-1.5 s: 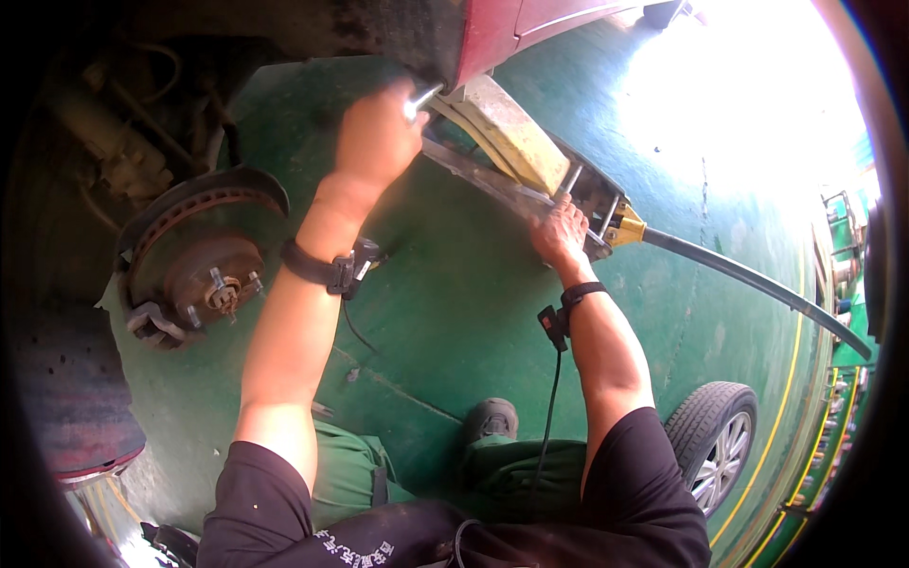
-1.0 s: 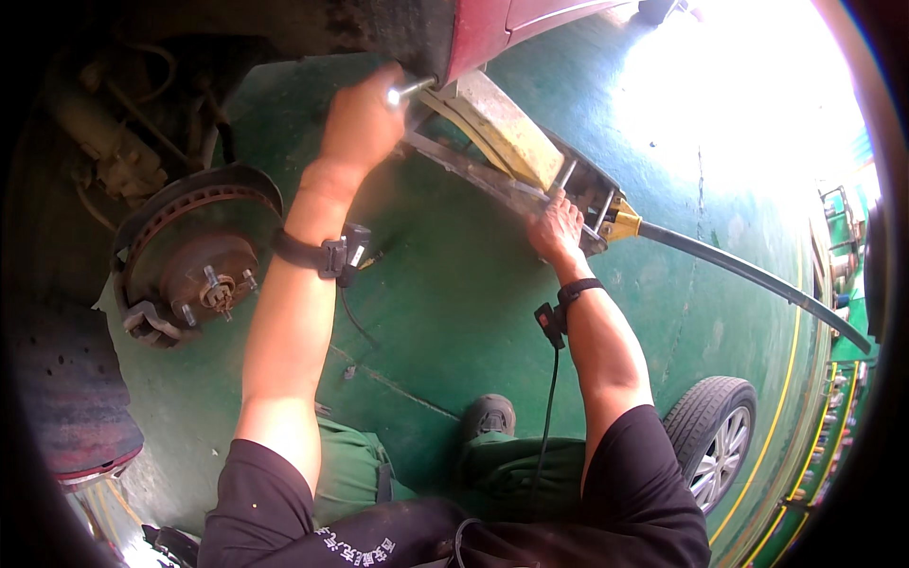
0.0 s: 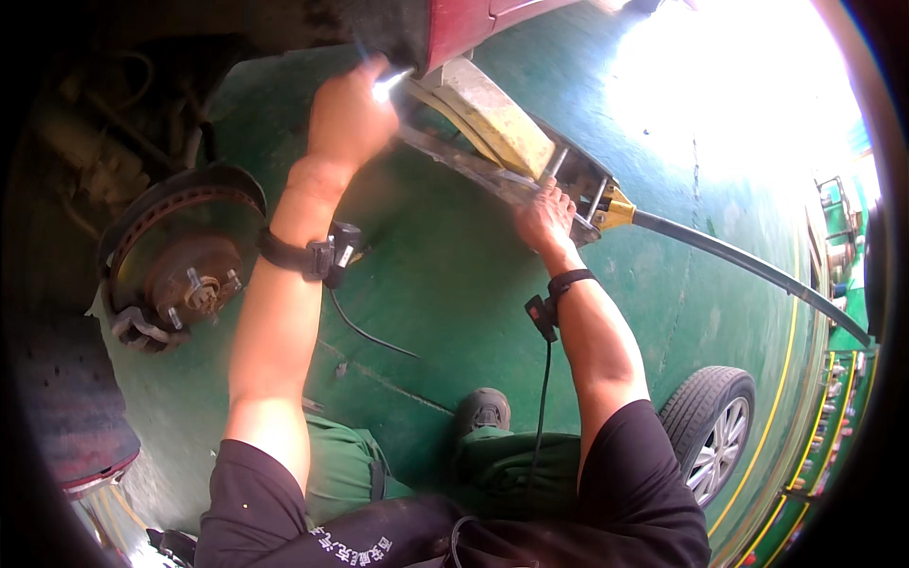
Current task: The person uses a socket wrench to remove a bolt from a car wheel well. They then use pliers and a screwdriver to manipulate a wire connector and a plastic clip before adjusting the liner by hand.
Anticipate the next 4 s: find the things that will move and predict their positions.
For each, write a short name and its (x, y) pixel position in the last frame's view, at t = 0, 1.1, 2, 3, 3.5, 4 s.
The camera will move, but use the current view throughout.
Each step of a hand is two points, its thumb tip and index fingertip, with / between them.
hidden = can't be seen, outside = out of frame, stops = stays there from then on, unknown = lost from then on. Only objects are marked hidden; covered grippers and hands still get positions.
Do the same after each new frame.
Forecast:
chrome ratchet socket wrench: (385, 88) (373, 79) (394, 150) (412, 137) (417, 133) (412, 127)
left hand: (389, 85)/(382, 75) (385, 81)/(379, 80) (394, 71)/(387, 75) (378, 57)/(382, 71) (374, 56)/(391, 70) (358, 44)/(382, 69)
right hand: (521, 206)/(556, 177) (520, 210)/(555, 178) (519, 209)/(555, 178) (524, 211)/(554, 177) (521, 198)/(551, 174) (433, 77)/(401, 82)

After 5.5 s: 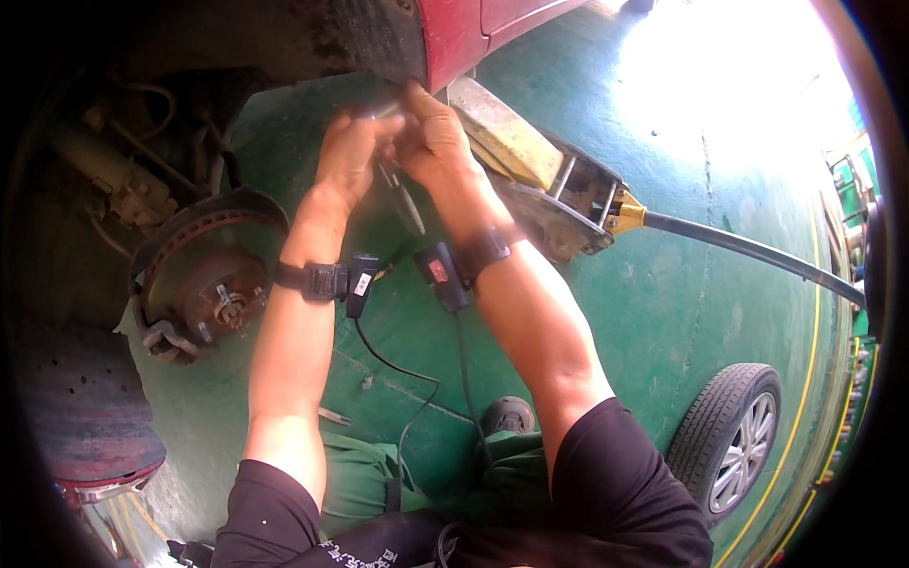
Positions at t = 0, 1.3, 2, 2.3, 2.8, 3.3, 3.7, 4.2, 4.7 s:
chrome ratchet socket wrench: (395, 182) (355, 301) (342, 331) (337, 340) (351, 338) hidden hidden hidden hidden
black plastic wheel well liner: (362, 38) (362, 38) (362, 38) (362, 38) (362, 38) (362, 38) (362, 38) outside outside
left hand: (401, 116)/(392, 110) (399, 271)/(390, 279) (345, 318)/(340, 319) (350, 328)/(344, 327) (370, 299)/(352, 312) (391, 268)/(371, 280) (378, 217)/(367, 216) (298, 111)/(319, 126) (311, 108)/(320, 123)
right hand: (418, 85)/(396, 93) (428, 279)/(435, 271) (394, 355)/(385, 350) (383, 384)/(373, 374) (395, 127)/(390, 120) (381, 99)/(383, 83) (401, 81)/(394, 81) (368, 103)/(366, 116) (390, 90)/(394, 104)

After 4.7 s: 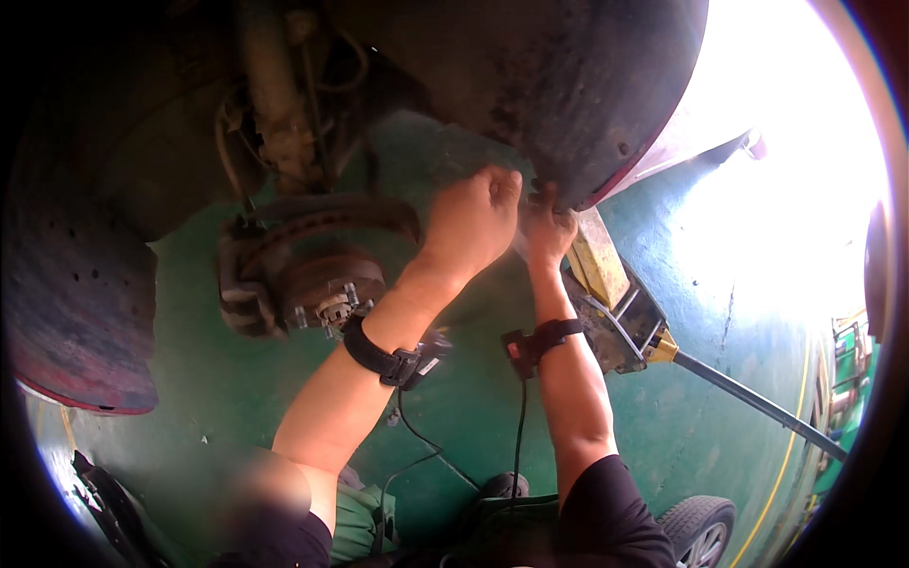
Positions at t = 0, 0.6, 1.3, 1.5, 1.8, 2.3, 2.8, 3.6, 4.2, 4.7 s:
small yellow and black screwdriver: (445, 327) (445, 327) (445, 327) (445, 327) (445, 327) (445, 327) (445, 327) (469, 332) (437, 301) (585, 106)
black plastic wheel well liner: (599, 92) (586, 83) (581, 108) (591, 110) (598, 102) (607, 70) (615, 39) stops
left hand: (517, 177)/(503, 188) (570, 184)/(546, 185) (495, 223)/(466, 243) (488, 225)/(460, 242) (538, 209)/(518, 213) (434, 387)/(403, 396) (313, 417)/(309, 425) (286, 470)/(286, 474) (287, 438)/(288, 440) (556, 204)/(532, 137)
right hand: (546, 183)/(536, 193) (499, 196)/(513, 187) (444, 266)/(453, 247) (508, 215)/(505, 195) (580, 161)/(584, 156) (567, 217)/(579, 214) (493, 328)/(491, 318) (471, 335)/(480, 333) (443, 303)/(439, 306) (595, 109)/(579, 95)

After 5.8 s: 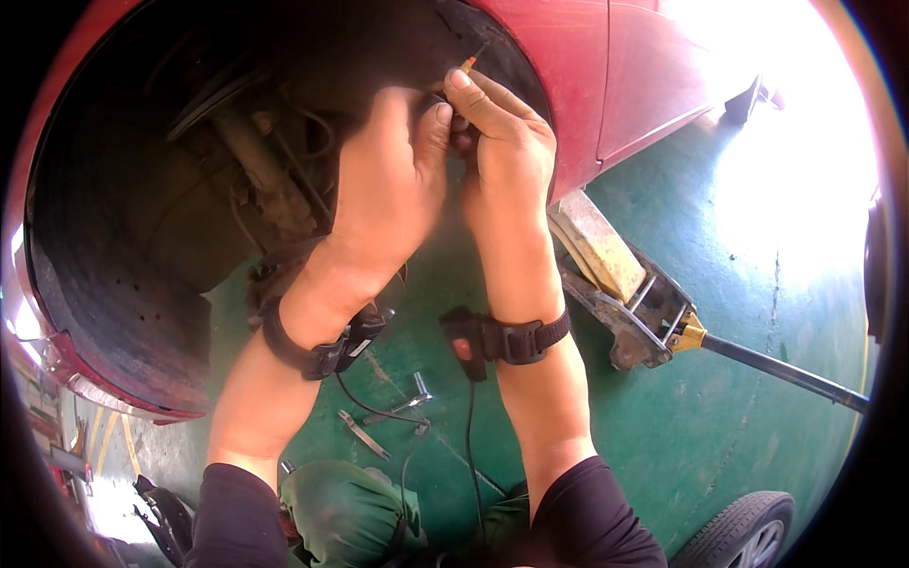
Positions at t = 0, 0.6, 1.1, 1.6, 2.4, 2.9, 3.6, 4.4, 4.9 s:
small yellow and black screwdriver: (462, 72) (451, 78) (466, 71) (464, 74) (455, 90) (460, 93) stops
left hand: (447, 111)/(433, 105) (421, 84)/(438, 124) (412, 95)/(434, 117) (433, 114)/(442, 142) (404, 102)/(460, 136) (449, 106)/(465, 133) (421, 98)/(473, 150) (455, 95)/(483, 129) (465, 93)/(492, 110)
right hand: (455, 79)/(450, 76) (464, 74)/(430, 70) (460, 75)/(432, 73) (454, 73)/(435, 80) (463, 72)/(435, 80) (470, 67)/(440, 77) (474, 75)/(443, 85) (490, 90)/(458, 97) (512, 127)/(490, 130)

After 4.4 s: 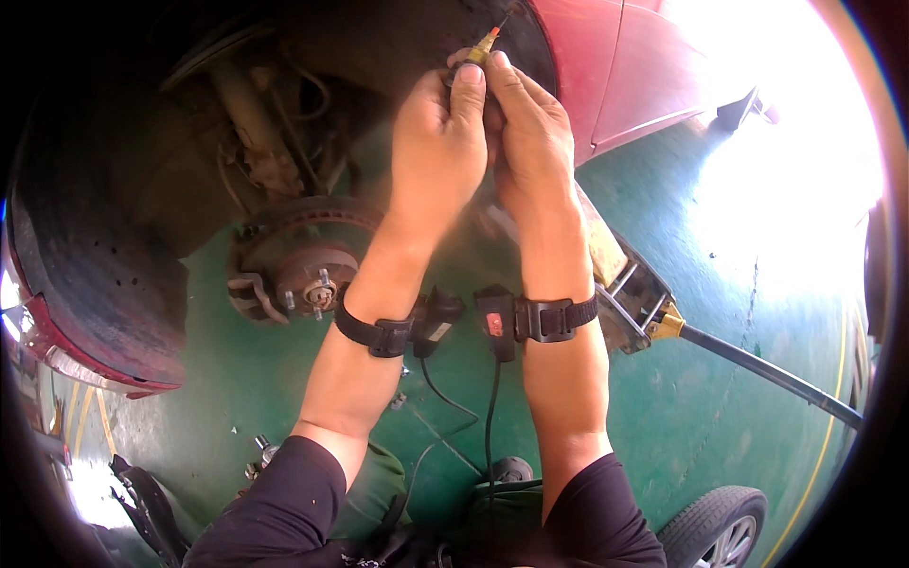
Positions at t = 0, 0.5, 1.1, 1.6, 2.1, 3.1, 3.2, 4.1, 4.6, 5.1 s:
small yellow and black screwdriver: (480, 51) (488, 52) (480, 55) hidden hidden (337, 57) (335, 55) (411, 59) stops
metal clip removal pliers: (344, 412) (344, 412) (344, 412) (344, 412) (344, 412) (397, 220) (394, 202) (511, 50) (502, 41) (483, 26)
left hand: (472, 59)/(493, 96) (482, 57)/(504, 79) (461, 49)/(503, 84) unknown
right hand: (503, 60)/(469, 64) (517, 99)/(494, 101) (527, 140)/(561, 106) (452, 236)/(452, 231) (388, 419)/(374, 413) (418, 247)/(423, 236) (438, 213)/(443, 204) (519, 71)/(525, 102) (527, 70)/(513, 100) (532, 59)/(506, 98)

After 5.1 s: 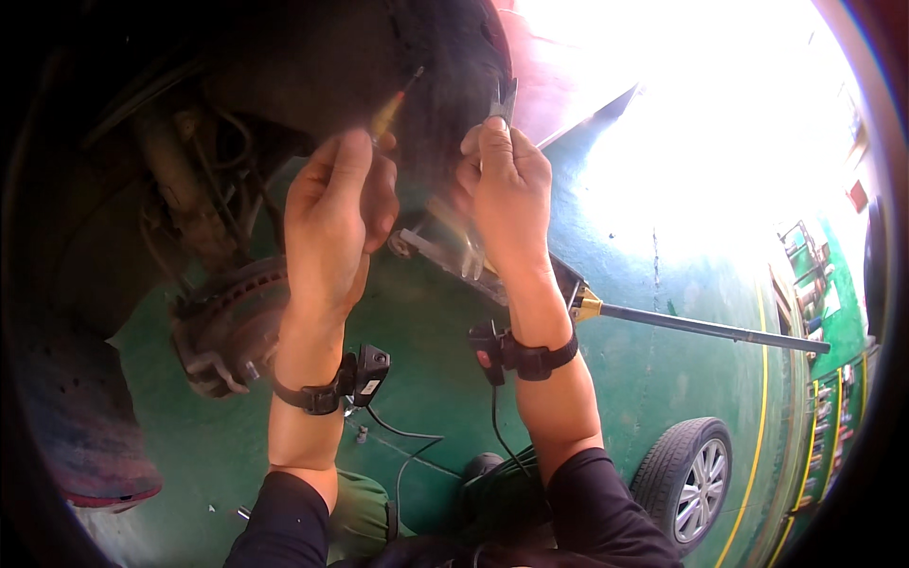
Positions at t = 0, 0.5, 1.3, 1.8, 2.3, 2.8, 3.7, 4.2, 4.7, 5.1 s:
small yellow and black screwdriver: (386, 115) (415, 137) (437, 107) (439, 104) (437, 104) (445, 99) stops
left hand: (355, 131)/(392, 143) (399, 149)/(415, 152) (429, 119)/(427, 116) (444, 115)/(433, 88) (445, 117)/(429, 112) (426, 100)/(442, 134) (427, 103)/(444, 129) stops

